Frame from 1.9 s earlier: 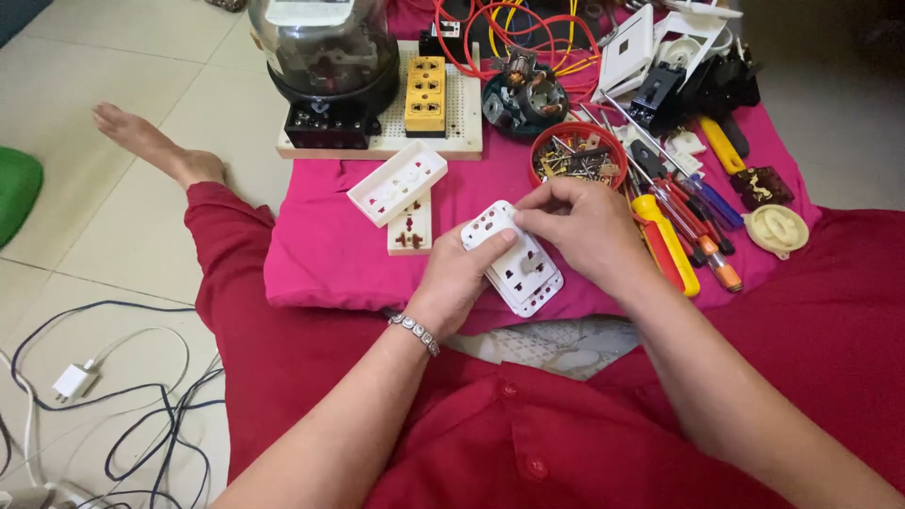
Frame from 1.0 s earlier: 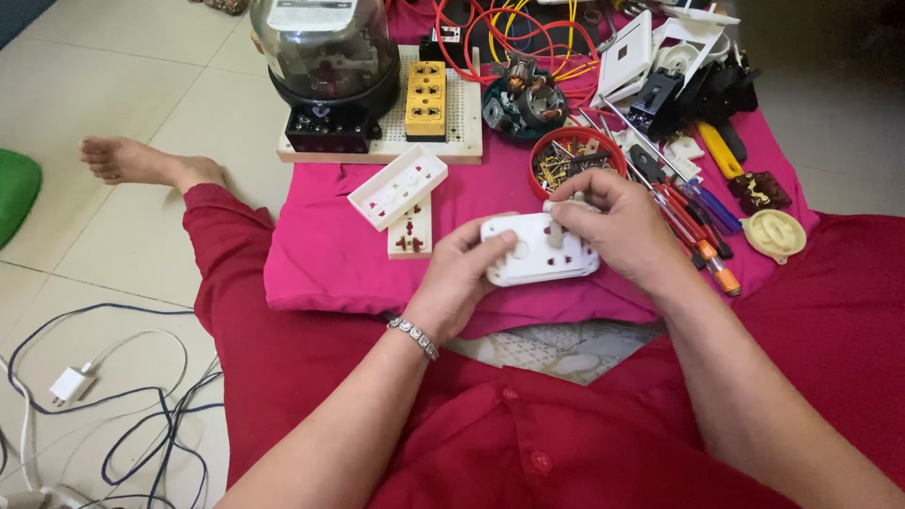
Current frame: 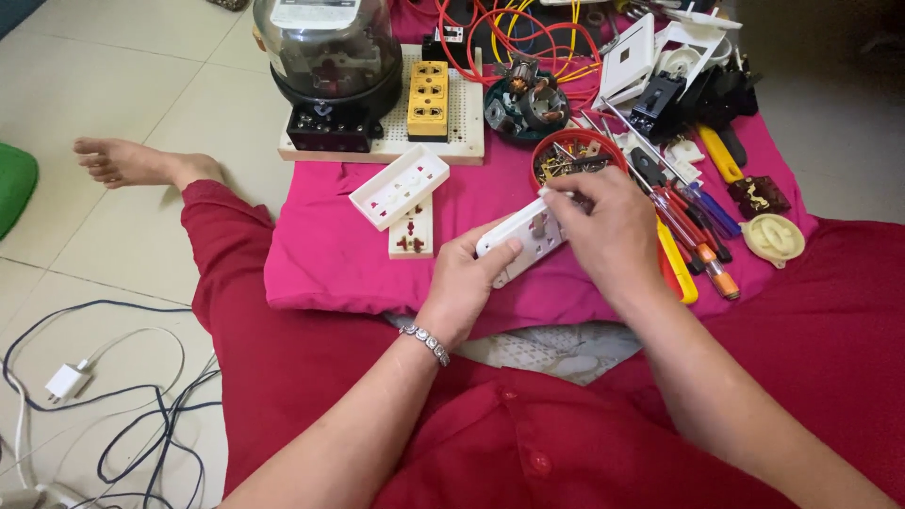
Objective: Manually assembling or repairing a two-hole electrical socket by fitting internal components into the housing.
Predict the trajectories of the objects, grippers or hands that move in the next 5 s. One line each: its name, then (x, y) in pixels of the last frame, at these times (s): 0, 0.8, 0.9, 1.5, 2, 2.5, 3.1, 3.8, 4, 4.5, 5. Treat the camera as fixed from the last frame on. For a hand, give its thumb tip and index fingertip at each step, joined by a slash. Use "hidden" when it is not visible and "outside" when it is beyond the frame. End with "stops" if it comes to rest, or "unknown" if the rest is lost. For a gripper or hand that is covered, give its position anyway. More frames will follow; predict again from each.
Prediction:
white socket faceplate: (525, 240) (499, 246) (502, 247) (521, 244) (507, 238) (506, 236) stops
small white cleaning wad: (544, 192) (480, 233) (495, 218) (534, 188) (516, 202) (543, 199) (497, 210) (474, 242) (514, 200) (519, 207) (517, 207)
left hand: (524, 241)/(519, 218) (505, 243)/(513, 251) (517, 240)/(524, 234) (523, 243)/(515, 216) (511, 232)/(513, 224) (510, 226)/(514, 220) (478, 213)/(500, 219) (468, 207)/(495, 216) (485, 211)/(506, 221) (484, 211)/(504, 219) (477, 211)/(499, 216)
right hand: (549, 197)/(552, 184) (489, 240)/(485, 228) (505, 223)/(500, 212) (537, 197)/(529, 181) (522, 202)/(519, 188) (550, 199)/(550, 192) (508, 216)/(507, 204) (480, 247)/(479, 235) (520, 206)/(519, 194) (528, 212)/(527, 201) (528, 217)/(526, 203)

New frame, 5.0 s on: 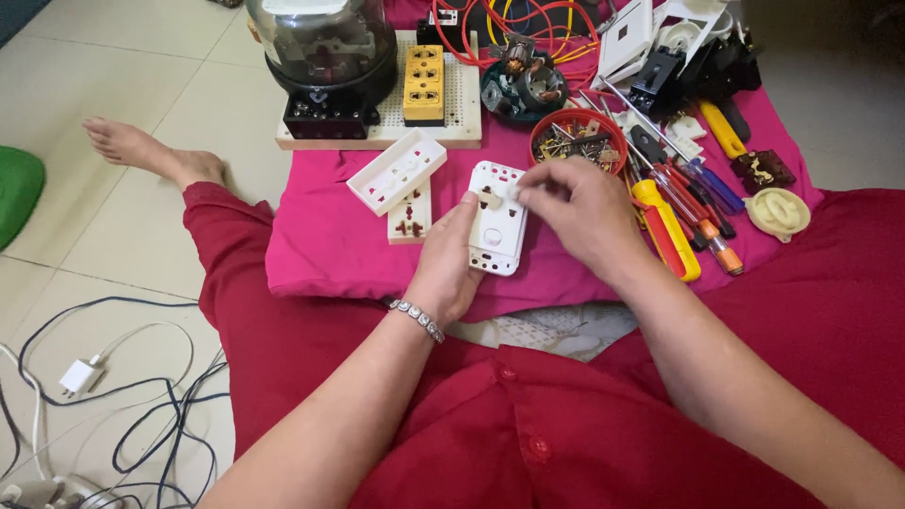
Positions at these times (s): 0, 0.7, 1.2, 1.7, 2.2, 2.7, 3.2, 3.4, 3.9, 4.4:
small white cleaning wad: (512, 191) (514, 189) (524, 192) (524, 210) (497, 222) (507, 203) (492, 204) (507, 187) (494, 196) (479, 222)
left hand: (473, 197)/(495, 202) (464, 196)/(486, 198) (463, 197)/(485, 199) (465, 198)/(489, 199) (467, 194)/(491, 197) (467, 196)/(492, 199) (465, 198)/(489, 199) (467, 196)/(491, 197) (444, 189)/(493, 195) (460, 193)/(494, 204)
right hand: (523, 200)/(521, 187) (525, 195)/(521, 184) (528, 195)/(525, 185) (528, 213)/(526, 201) (504, 230)/(505, 216) (512, 205)/(516, 194) (500, 213)/(503, 203) (519, 193)/(519, 182) (503, 197)/(504, 190) (491, 224)/(487, 216)

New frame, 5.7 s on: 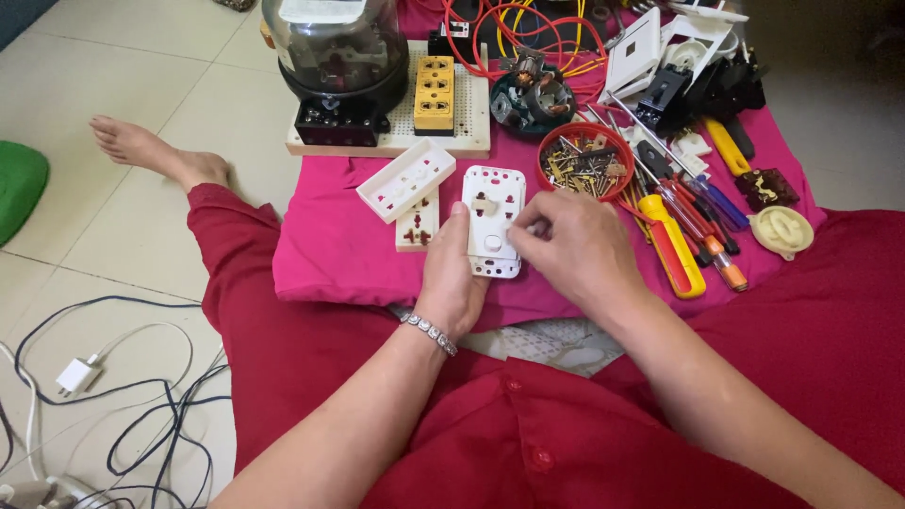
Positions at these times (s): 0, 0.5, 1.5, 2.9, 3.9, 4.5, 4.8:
white socket faceplate: (492, 222) (497, 221) (510, 221) (520, 231) (528, 242) (518, 236) (518, 234)
small white cleaning wad: (509, 230) (514, 230) (547, 219) (518, 180) (515, 192) (542, 198) (546, 205)
left hand: (461, 205)/(489, 202) (466, 207)/(493, 207) (482, 198)/(495, 191) (489, 184)/(546, 202) (506, 187)/(548, 202) (488, 196)/(537, 211) (488, 193)/(536, 205)
right hand: (512, 237)/(519, 234) (513, 234)/(522, 231) (534, 203)/(537, 194) (527, 183)/(519, 160) (522, 192)/(518, 178) (550, 199)/(548, 187) (551, 209)/(550, 197)

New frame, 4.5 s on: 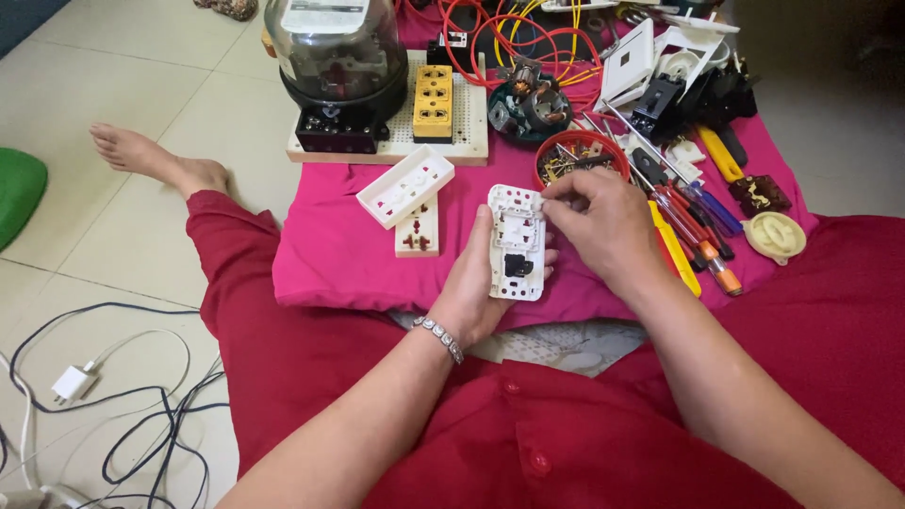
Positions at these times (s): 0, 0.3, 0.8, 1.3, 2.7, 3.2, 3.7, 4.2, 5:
small white cleaning wad: (540, 204) (544, 211) (546, 216) (556, 228) (546, 225) (545, 225) (546, 224) (545, 228) (540, 236)
right hand: (548, 205)/(546, 194) (549, 215)/(548, 203) (552, 221)/(549, 210) (561, 217)/(556, 211) (548, 219)/(552, 211) (549, 221)/(553, 214) (547, 221)/(552, 216) (546, 223)/(547, 217) (541, 232)/(544, 226)

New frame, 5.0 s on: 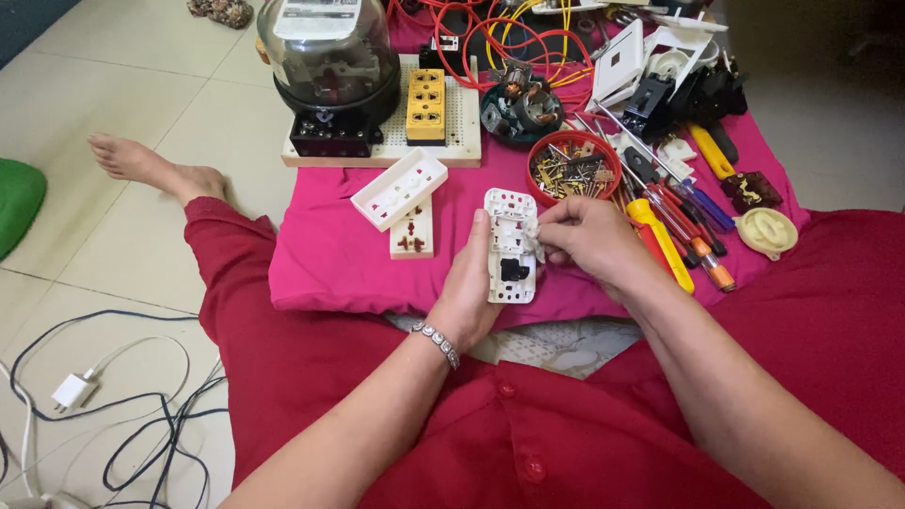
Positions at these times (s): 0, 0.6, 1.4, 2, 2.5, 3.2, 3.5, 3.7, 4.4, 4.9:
small white cleaning wad: (533, 238) (528, 242) (532, 248) (524, 246) (525, 254) (527, 217) (508, 226) (511, 228) (495, 238) (504, 242)
left hand: (484, 211)/(523, 218) (488, 207)/(526, 219) (476, 212)/(518, 216) (471, 208)/(513, 211) (467, 204)/(512, 204) (470, 202)/(509, 205) (477, 204)/(512, 215) (486, 204)/(515, 221) (477, 207)/(515, 223) (488, 207)/(525, 234)
right hand: (533, 233)/(537, 228) (530, 239)/(532, 228) (535, 241)/(535, 235) (520, 240)/(529, 212) (528, 248)/(526, 231) (522, 230)/(527, 212) (511, 228)/(511, 219) (514, 232)/(513, 227) (504, 242)/(499, 235) (517, 243)/(513, 241)

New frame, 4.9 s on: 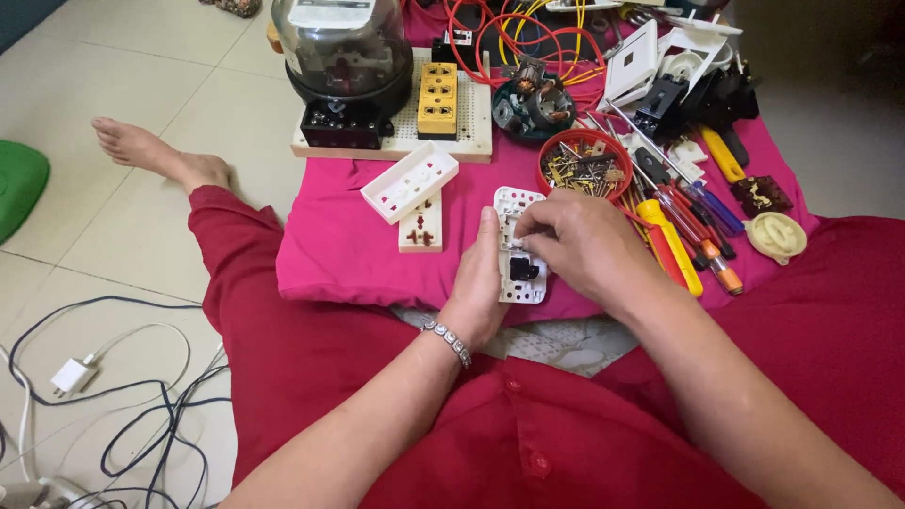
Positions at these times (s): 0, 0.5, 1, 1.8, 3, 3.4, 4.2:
small white cleaning wad: (515, 239) (525, 226) (531, 227) (520, 217) (524, 220) (514, 216) (537, 218)
right hand: (528, 240)/(524, 237) (533, 232)/(526, 215) (542, 234)/(534, 227) (527, 219)/(522, 211) (540, 216)/(527, 208) (526, 228)/(530, 218) (540, 223)/(541, 211)

